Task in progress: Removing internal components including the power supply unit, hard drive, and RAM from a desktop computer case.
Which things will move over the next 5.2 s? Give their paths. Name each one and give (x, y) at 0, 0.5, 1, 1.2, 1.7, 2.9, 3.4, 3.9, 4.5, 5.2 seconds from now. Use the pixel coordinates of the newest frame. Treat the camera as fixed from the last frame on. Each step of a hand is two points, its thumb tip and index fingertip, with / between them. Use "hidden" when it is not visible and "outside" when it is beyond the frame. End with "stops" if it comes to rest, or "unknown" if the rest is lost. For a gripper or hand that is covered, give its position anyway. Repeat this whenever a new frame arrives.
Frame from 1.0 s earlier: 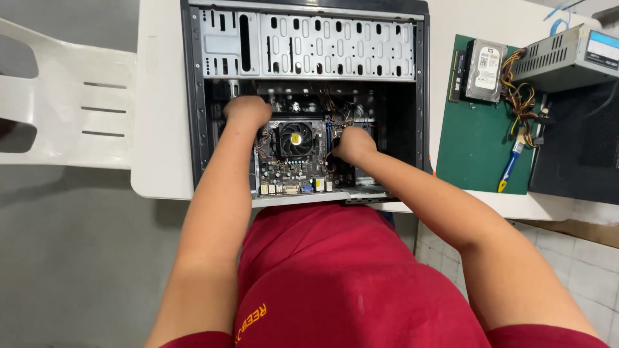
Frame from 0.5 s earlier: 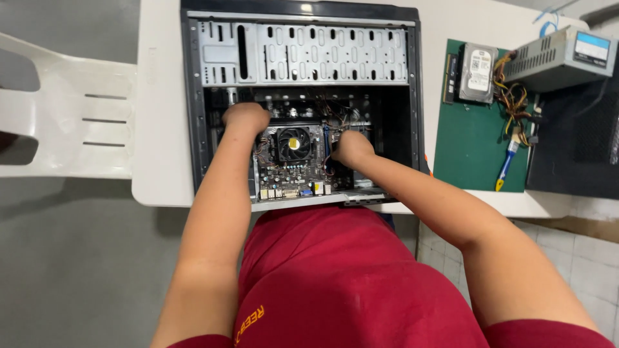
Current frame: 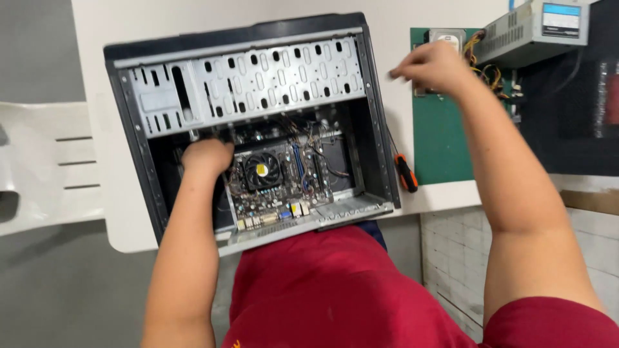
left hand: (231, 142)/(218, 154) (228, 146)/(215, 167) (228, 146)/(214, 170) (229, 146)/(215, 168) (229, 144)/(218, 153) (234, 163)/(236, 165) (234, 162)/(235, 161) (231, 163)/(229, 161) (242, 178)/(238, 172) (236, 178)/(235, 173)
right hand: (392, 76)/(396, 79) (429, 50)/(426, 54) (432, 57)/(425, 56) (429, 51)/(425, 57) outside/(385, 4) (291, 164)/(285, 152) (291, 165)/(285, 150) (290, 164)/(285, 149) (291, 170)/(285, 155) (288, 167)/(284, 161)

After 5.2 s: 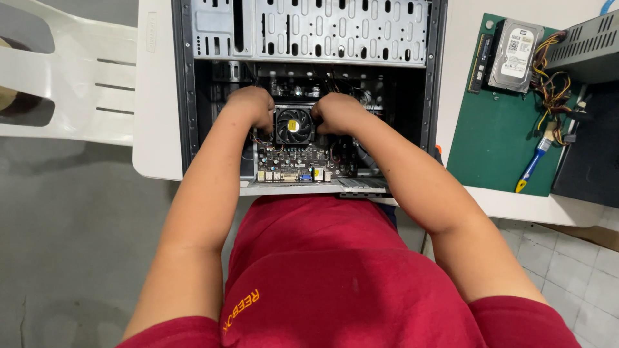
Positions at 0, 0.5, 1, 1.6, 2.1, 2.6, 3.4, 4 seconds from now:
black CPU cooler fan: (293, 126) (329, 116) (475, 155) (524, 131) (510, 122) (504, 121) stops
left hand: (267, 130)/(267, 124) (299, 122)/(296, 118) (473, 145)/(443, 142) (520, 126)/(498, 128) (509, 115)/(490, 116) (481, 104)/(474, 105) (477, 102)/(485, 94) (477, 85)/(496, 67)
right hand: (321, 131)/(319, 123) (365, 127)/(357, 112) (484, 168)/(493, 158) (519, 184)/(514, 179) (493, 192)/(488, 184) (500, 191)/(493, 184) (491, 185)/(486, 179) (433, 175)/(435, 146)

